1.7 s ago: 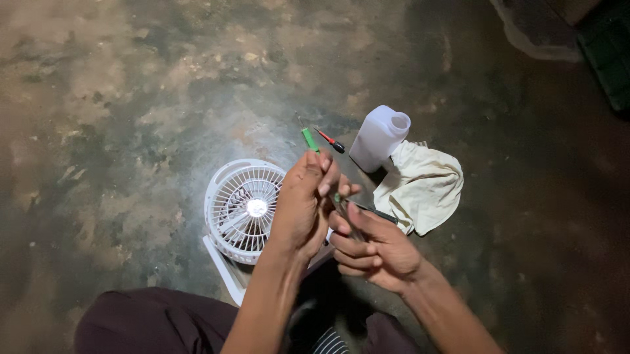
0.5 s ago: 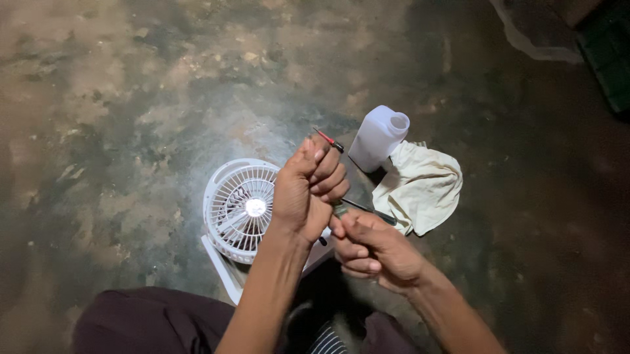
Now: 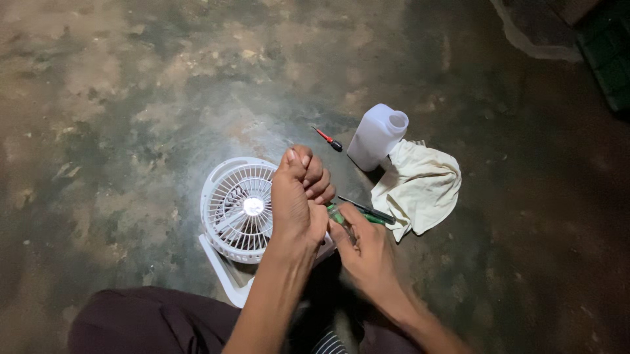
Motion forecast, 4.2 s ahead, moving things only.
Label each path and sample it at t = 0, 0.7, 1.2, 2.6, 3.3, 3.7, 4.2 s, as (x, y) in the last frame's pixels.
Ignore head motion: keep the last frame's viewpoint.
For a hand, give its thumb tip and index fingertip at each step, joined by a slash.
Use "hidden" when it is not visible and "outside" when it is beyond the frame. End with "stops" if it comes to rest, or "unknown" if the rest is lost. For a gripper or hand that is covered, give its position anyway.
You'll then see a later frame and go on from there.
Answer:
green tester screwdriver with clear handle: (332, 209) (342, 215) (327, 205) (331, 202) (315, 158) (308, 171) (324, 172)
left hand: (291, 145)/(304, 164) (304, 154)/(317, 180) (298, 157)/(315, 180) (278, 176)/(295, 168) (207, 202)/(207, 220) (205, 199)/(224, 224) (205, 205)/(212, 214)
right hand: (333, 224)/(339, 222) (353, 209)/(354, 236) (328, 214)/(321, 211) (347, 208)/(327, 234) (310, 182)/(319, 179) (303, 180)/(314, 172) (322, 185)/(322, 176)

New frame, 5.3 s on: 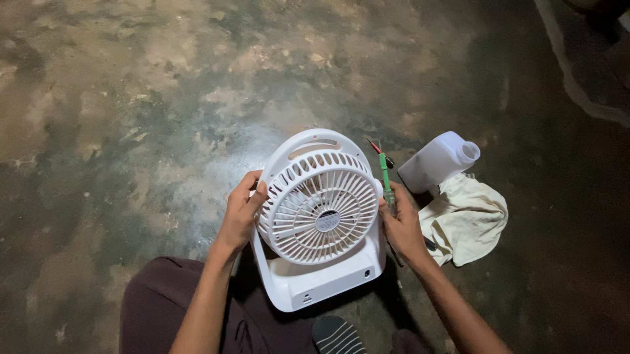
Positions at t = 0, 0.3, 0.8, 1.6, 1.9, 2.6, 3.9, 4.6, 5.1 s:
white portable fan: (323, 222) (324, 224) (324, 221) (325, 223) (324, 221) (323, 222) (313, 213) (306, 212) (309, 210)
green tester screwdriver with clear handle: (387, 185) (388, 181) (407, 181) (410, 188) (414, 185) (407, 186) (400, 196) (435, 199) (435, 199)
bunch of dark green and black screwdrivers: (420, 232) (420, 232) (420, 232) (420, 232) (420, 232) (420, 232) (420, 232) (538, 159) (532, 138)
left hand: (264, 184)/(273, 176) (262, 185)/(275, 177) (261, 182)/(275, 176) (261, 182)/(276, 176) (253, 183)/(274, 174) (258, 183)/(272, 176) (249, 176)/(261, 177) (243, 175)/(255, 180) (244, 174)/(257, 174)
right hand: (378, 198)/(383, 184) (397, 194)/(390, 188) (419, 198)/(414, 186) (426, 206)/(418, 189) (423, 204)/(424, 184) (421, 207)/(424, 192) (399, 233)/(405, 219) (516, 152)/(517, 147) (508, 131)/(509, 131)

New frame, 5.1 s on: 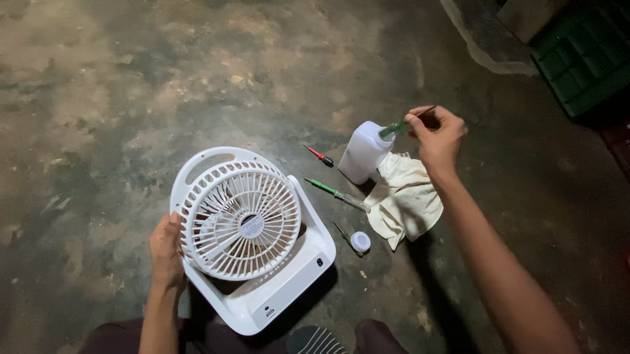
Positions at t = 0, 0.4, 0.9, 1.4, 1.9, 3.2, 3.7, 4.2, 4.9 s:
white portable fan: (251, 235) (251, 236) (249, 234) (248, 235) (236, 240) (238, 236) stops
bunch of dark green and black screwdrivers: (404, 123) (393, 135) hidden hidden hidden hidden hidden hidden hidden
small thin dark screwdriver: (346, 239) (346, 239) (342, 237) (362, 196) (399, 139) hidden hidden hidden hidden
red and black screwdriver: (319, 155) (319, 155) (319, 155) (319, 155) (319, 155) (368, 130) (408, 125) (395, 137) (391, 137)
left hand: (172, 217)/(190, 213) (174, 216)/(192, 215) (173, 214)/(190, 211) (169, 214)/(186, 216) (153, 221)/(171, 217) (156, 221)/(174, 213) stops
right hand: (410, 116)/(411, 115) (403, 120)/(410, 111) (343, 233)/(348, 220) (368, 195)/(367, 189) (406, 130)/(414, 121) (359, 144)/(377, 109) (400, 133)/(409, 123) (394, 129)/(397, 120) (391, 132)/(387, 125)

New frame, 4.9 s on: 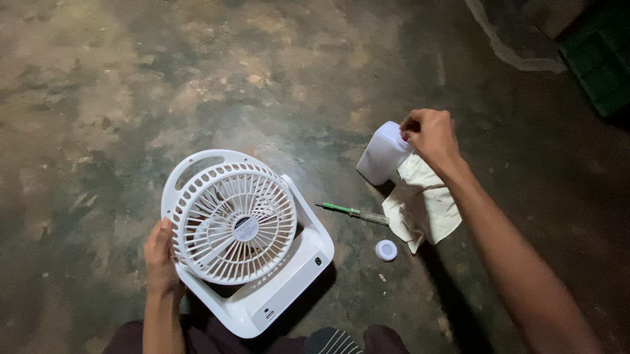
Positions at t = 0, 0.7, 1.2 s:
red and black screwdriver: (406, 138) (426, 121) (408, 135)
right hand: (406, 133)/(402, 125) (435, 110)/(442, 96) (407, 130)/(405, 123)

